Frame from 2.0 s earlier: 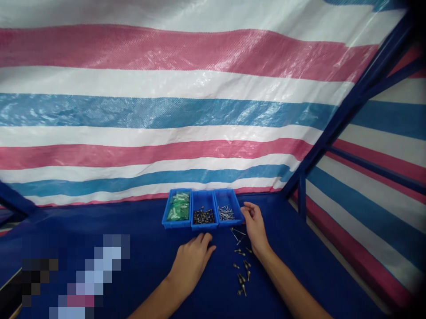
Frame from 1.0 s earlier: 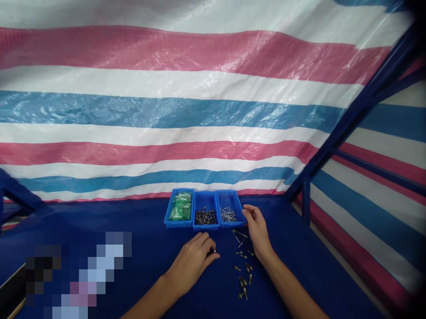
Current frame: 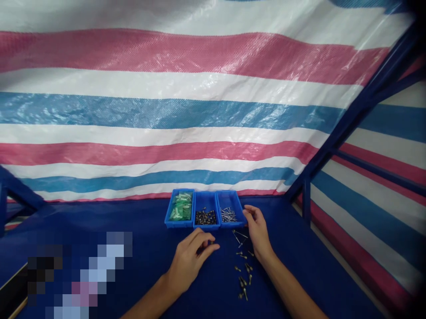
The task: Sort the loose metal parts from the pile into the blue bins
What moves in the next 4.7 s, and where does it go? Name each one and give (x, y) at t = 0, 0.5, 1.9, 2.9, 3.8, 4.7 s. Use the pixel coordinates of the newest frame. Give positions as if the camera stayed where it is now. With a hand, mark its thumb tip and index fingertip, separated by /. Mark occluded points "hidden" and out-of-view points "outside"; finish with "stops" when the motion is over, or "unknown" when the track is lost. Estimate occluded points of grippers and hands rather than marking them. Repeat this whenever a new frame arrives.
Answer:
small brass pin: (211, 242) (211, 238) (203, 230) (202, 225) (198, 223) hidden
left hand: (216, 246)/(214, 241) (212, 239)/(215, 237) (203, 231)/(205, 229) (200, 229)/(203, 224) (198, 224)/(199, 222) (238, 289)/(248, 260)

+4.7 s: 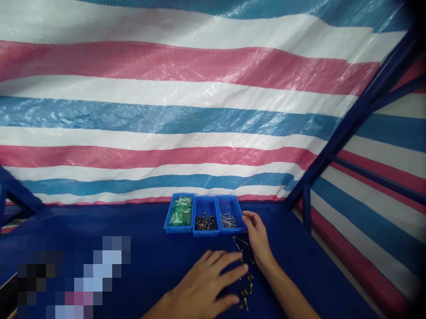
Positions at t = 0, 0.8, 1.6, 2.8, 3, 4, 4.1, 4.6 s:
left hand: (239, 300)/(249, 269) (233, 291)/(236, 285) (222, 271)/(227, 265) (212, 245)/(215, 243) (212, 245)/(213, 245) (214, 246)/(215, 242) (213, 246)/(217, 241) (213, 245)/(221, 236)

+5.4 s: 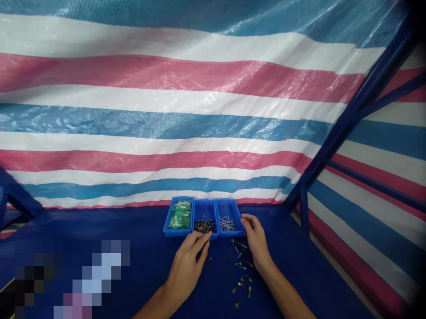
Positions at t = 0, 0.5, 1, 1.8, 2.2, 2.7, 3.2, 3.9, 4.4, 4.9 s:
small brass pin: (209, 239) (201, 231) (204, 235) (201, 231) hidden hidden hidden hidden hidden hidden
left hand: (207, 244)/(214, 232) (198, 236)/(206, 224) (203, 237)/(203, 240) (200, 234)/(198, 235) (201, 235)/(200, 228) (233, 317)/(239, 283) (221, 266)/(221, 255) (226, 286)/(235, 270) (230, 298)/(238, 278) (222, 270)/(217, 261)

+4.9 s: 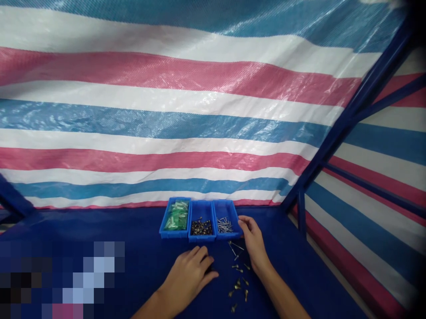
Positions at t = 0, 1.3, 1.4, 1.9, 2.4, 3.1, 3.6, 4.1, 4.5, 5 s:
small brass pin: hidden (210, 258) (211, 259) hidden hidden hidden (210, 252) (210, 255) (209, 253) (209, 249)
left hand: (219, 273)/(214, 264) (214, 261)/(213, 260) (215, 261)/(210, 261) (209, 255)/(214, 252) (208, 253)/(216, 246) (206, 252)/(215, 244) (209, 254)/(216, 248) (212, 257)/(214, 255) (210, 257)/(218, 254) (207, 253)/(214, 243)

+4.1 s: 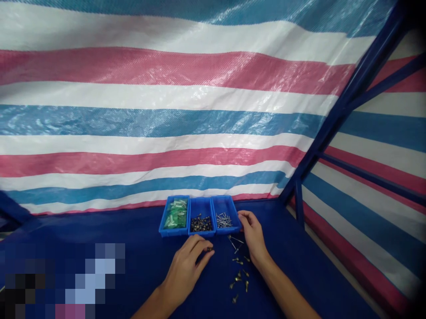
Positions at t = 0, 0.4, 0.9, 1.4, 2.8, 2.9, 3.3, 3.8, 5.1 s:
small brass pin: (210, 250) (209, 247) (208, 244) (201, 235) hidden hidden hidden hidden hidden
left hand: (211, 251)/(213, 249) (210, 251)/(217, 248) (206, 248)/(213, 238) (198, 239)/(204, 228) (217, 261)/(225, 250) (226, 287)/(237, 260) (235, 304)/(242, 272) (228, 282)/(229, 273) (207, 246)/(208, 240)

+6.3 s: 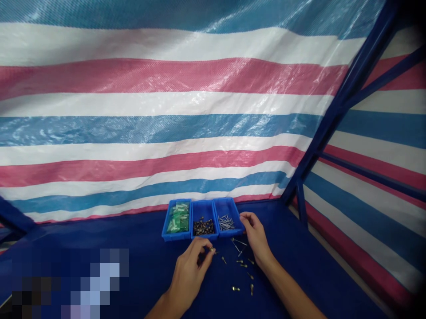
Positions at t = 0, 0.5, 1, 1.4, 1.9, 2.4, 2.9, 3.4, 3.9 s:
left hand: (213, 251)/(212, 252) (214, 253)/(214, 250) (213, 253)/(217, 248) (211, 252)/(218, 246) (209, 251)/(217, 242) (209, 252)/(215, 243) (209, 250)/(214, 243) (207, 249)/(212, 249) (206, 247)/(213, 235)

